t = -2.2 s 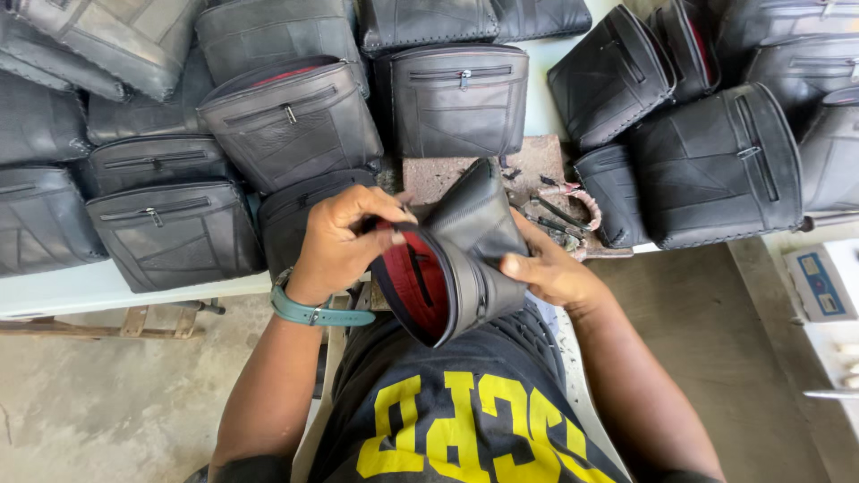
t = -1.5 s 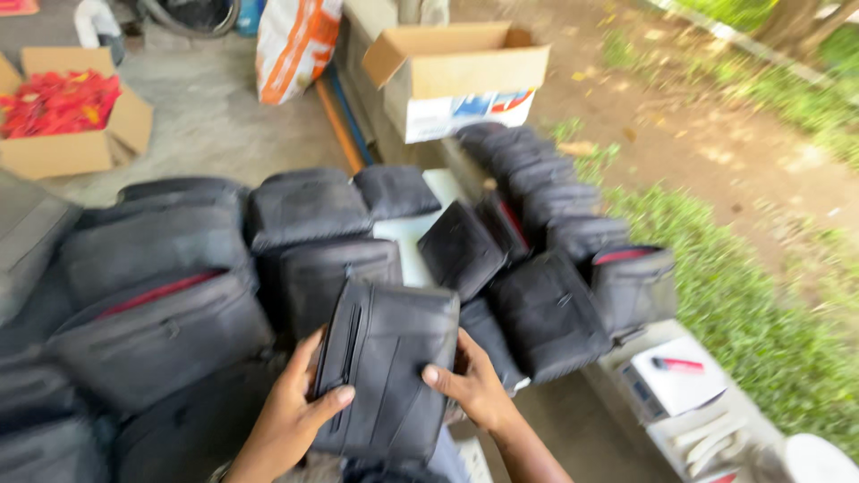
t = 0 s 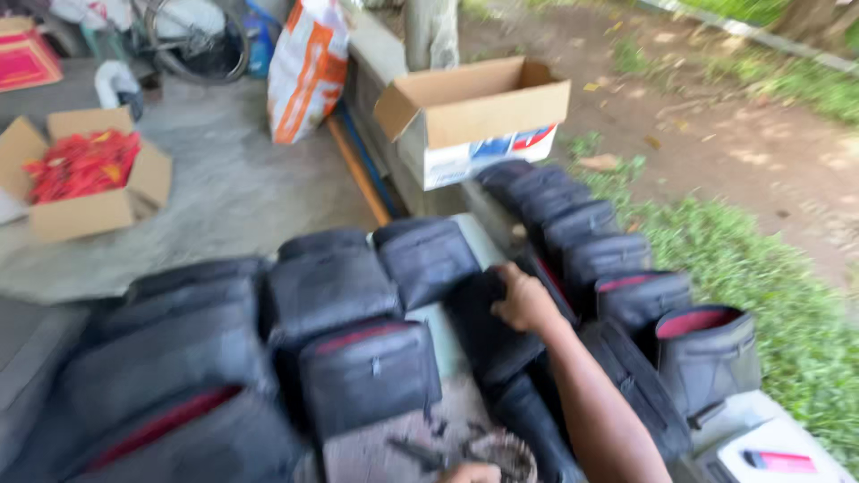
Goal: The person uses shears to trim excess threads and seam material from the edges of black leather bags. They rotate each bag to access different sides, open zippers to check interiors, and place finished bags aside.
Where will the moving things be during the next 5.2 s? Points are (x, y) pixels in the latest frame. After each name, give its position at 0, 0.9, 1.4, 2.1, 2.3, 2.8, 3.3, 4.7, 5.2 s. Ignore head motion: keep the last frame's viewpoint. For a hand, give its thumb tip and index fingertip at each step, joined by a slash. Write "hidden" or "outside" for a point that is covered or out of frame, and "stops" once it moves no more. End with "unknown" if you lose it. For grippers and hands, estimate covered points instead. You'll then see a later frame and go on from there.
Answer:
black leather zippered bag: (491, 326) outside outside outside outside outside outside outside outside
left hand: (496, 472)/(493, 458) outside outside outside outside outside/(306, 474) outside outside outside
right hand: (500, 314)/(505, 267) outside outside (497, 471)/(490, 446) (506, 468)/(507, 438) outside outside outside/(490, 477) outside/(490, 457)

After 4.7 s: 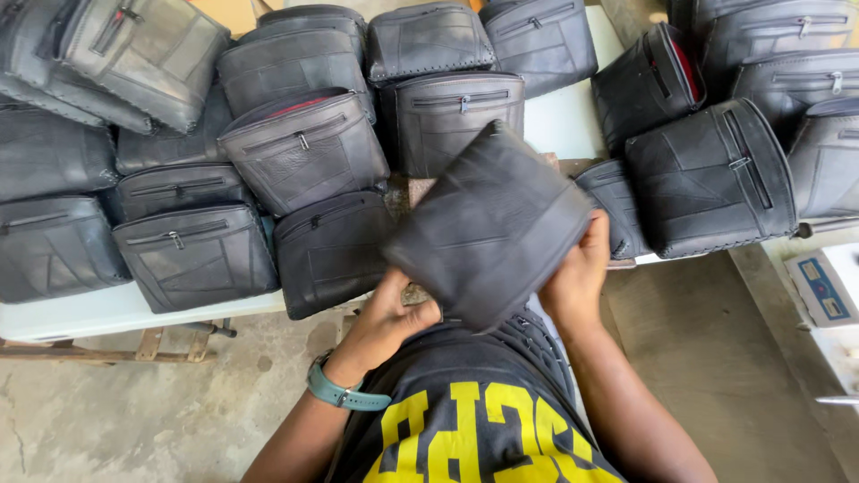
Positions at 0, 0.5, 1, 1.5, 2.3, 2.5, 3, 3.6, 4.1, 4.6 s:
black leather zippered bag: (487, 225) (412, 288) (412, 285) (433, 317) (418, 304) (417, 314) (421, 316) (430, 319) (436, 324) (445, 318)
metal shears with wrapped handles: hidden (532, 230) (553, 225) (467, 242) (527, 242) (536, 264) (528, 344) (538, 347) (545, 353) (554, 351)
left hand: (435, 308)/(429, 246) (400, 293)/(438, 217) (420, 268)/(443, 218) (437, 266)/(452, 217) (437, 259)/(436, 248) (445, 264)/(443, 253) (455, 309)/(471, 248) (467, 305)/(476, 251) (472, 309)/(478, 253) (480, 319)/(492, 260)
right hand: (548, 229)/(554, 213) (552, 251)/(557, 222) (529, 257)/(545, 238) (466, 254)/(476, 225) (490, 270)/(502, 265) (530, 292)/(522, 308) (556, 358)/(539, 390) (561, 360)/(560, 392) (555, 371)/(567, 396) (559, 381)/(555, 387)

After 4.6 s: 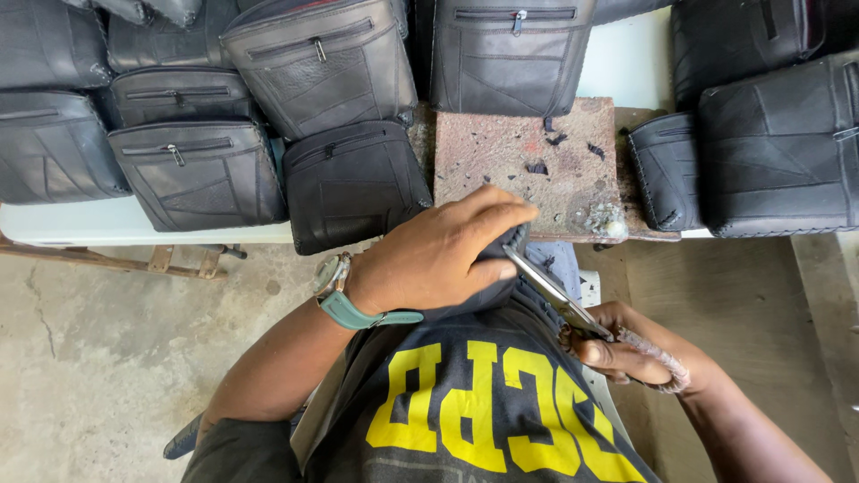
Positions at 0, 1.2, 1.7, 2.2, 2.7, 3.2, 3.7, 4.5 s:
metal shears with wrapped handles: (580, 317) (606, 304) (577, 326) (580, 321) (621, 297) (576, 320) (575, 319) (649, 273)
left hand: (507, 277)/(531, 211) (497, 267)/(531, 207) (510, 268)/(533, 200) (510, 258)/(535, 204) (510, 272)/(531, 201) (504, 271)/(530, 196) (506, 256)/(532, 202) (456, 190)/(448, 163)
right hand: (583, 351)/(574, 352) (631, 348)/(611, 344) (632, 325)/(589, 378) (626, 340)/(600, 375) (620, 342)/(610, 348) (631, 328)/(577, 373) (627, 327)/(584, 372) (633, 309)/(605, 284)

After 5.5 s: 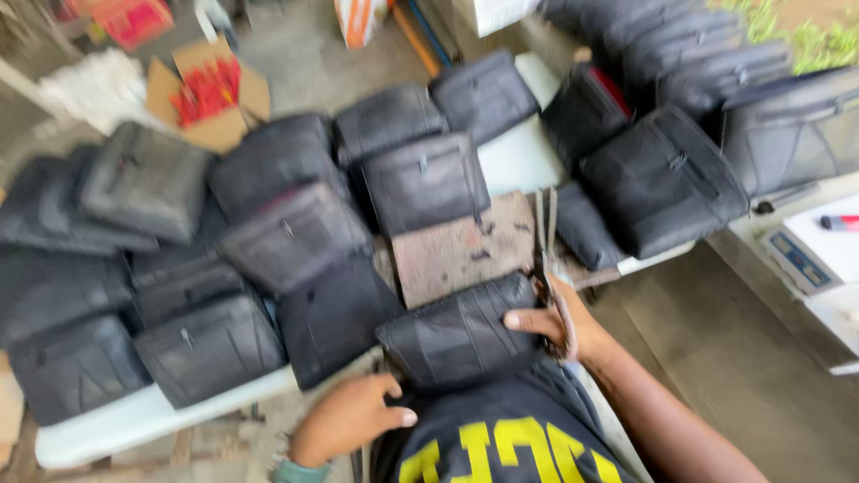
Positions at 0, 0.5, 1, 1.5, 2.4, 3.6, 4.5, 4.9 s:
black leather zippered bag: (459, 335) (431, 353) (421, 361) (416, 366) stops
metal shears with wrapped handles: (548, 275) (496, 282) (523, 299) (530, 358) (518, 382) (541, 378) (524, 359) (540, 366)
left hand: (416, 411)/(406, 386) (450, 332)/(460, 293) (443, 311)/(443, 296) (443, 319)/(446, 302) (440, 352)/(442, 305) (441, 340)/(440, 306) (442, 356)/(447, 318) (439, 358)/(445, 313)
right hand: (506, 322)/(504, 286) (475, 337)/(473, 312) (497, 338)/(503, 332) (550, 373)/(531, 399) (546, 384)/(550, 428) (577, 380)/(562, 421) (554, 358)/(561, 384) (571, 393)/(573, 398)

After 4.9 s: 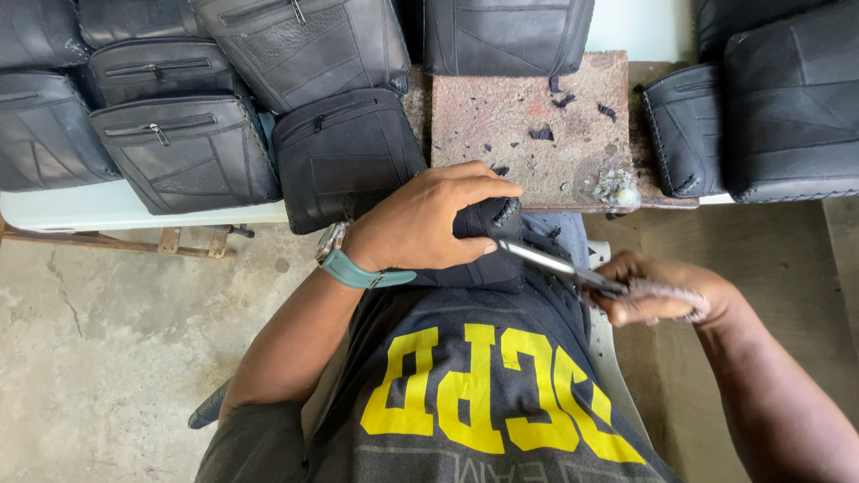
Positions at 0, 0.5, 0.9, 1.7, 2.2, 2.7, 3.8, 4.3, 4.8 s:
black leather zippered bag: (459, 251) (457, 240) (458, 243) (459, 245) (504, 264) (522, 51) (512, 210) (536, 207) (529, 221)
metal shears with wrapped handles: (591, 279) (564, 285) (564, 282) (565, 285) (638, 220) (644, 153) (653, 212) (670, 199) (668, 220)
left hand: (490, 245)/(517, 192) (490, 223)/(505, 169) (491, 223)/(508, 170) (489, 227)/(504, 174) (431, 210)/(440, 178) (404, 73)/(397, 67) (465, 184)/(489, 108) (481, 178)/(514, 147) (523, 191)/(563, 122)
right hand: (621, 321)/(611, 320) (620, 288)/(577, 337) (618, 284)/(577, 333) (592, 313)/(581, 334) (662, 268)/(586, 247) (684, 139)/(601, 177) (580, 241)/(611, 222) (599, 220)/(641, 205) (608, 253)/(621, 238)

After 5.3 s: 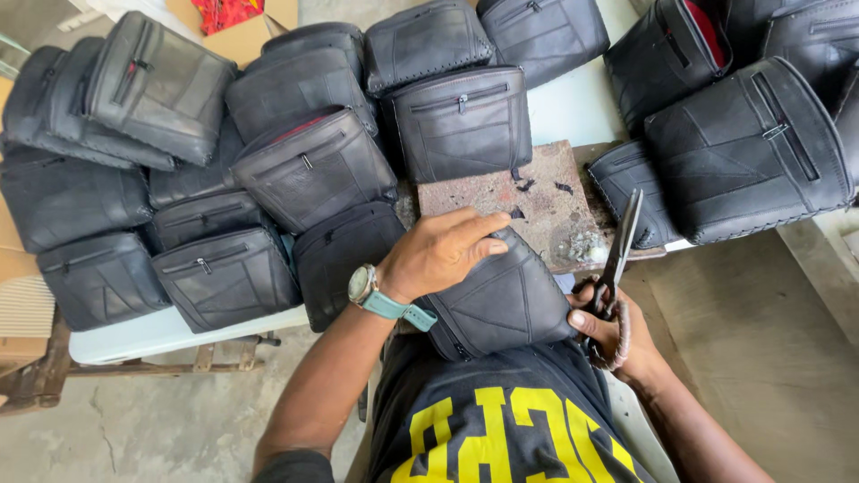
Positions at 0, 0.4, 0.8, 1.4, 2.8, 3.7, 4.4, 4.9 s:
black leather zippered bag: (497, 295) (494, 289) (495, 290) (484, 293) (490, 310) (485, 315) (477, 325) (479, 330)
metal shears with wrapped handles: (608, 284) (605, 292) (608, 287) (600, 288) (606, 312) (621, 329) (579, 371) (580, 364)
left hand: (501, 253)/(504, 220) (502, 244)/(509, 208) (486, 244)/(485, 236) (479, 232)/(470, 230) (490, 282)/(500, 240) (495, 297)/(500, 233) (502, 321)/(514, 261) (510, 325)/(522, 268)
right hand: (573, 317)/(582, 300) (571, 317)/(578, 304) (573, 315)/(579, 300) (566, 311)/(574, 305) (570, 348)/(584, 329) (587, 354)/(600, 339) (619, 391)/(591, 416) (621, 381)/(604, 413)

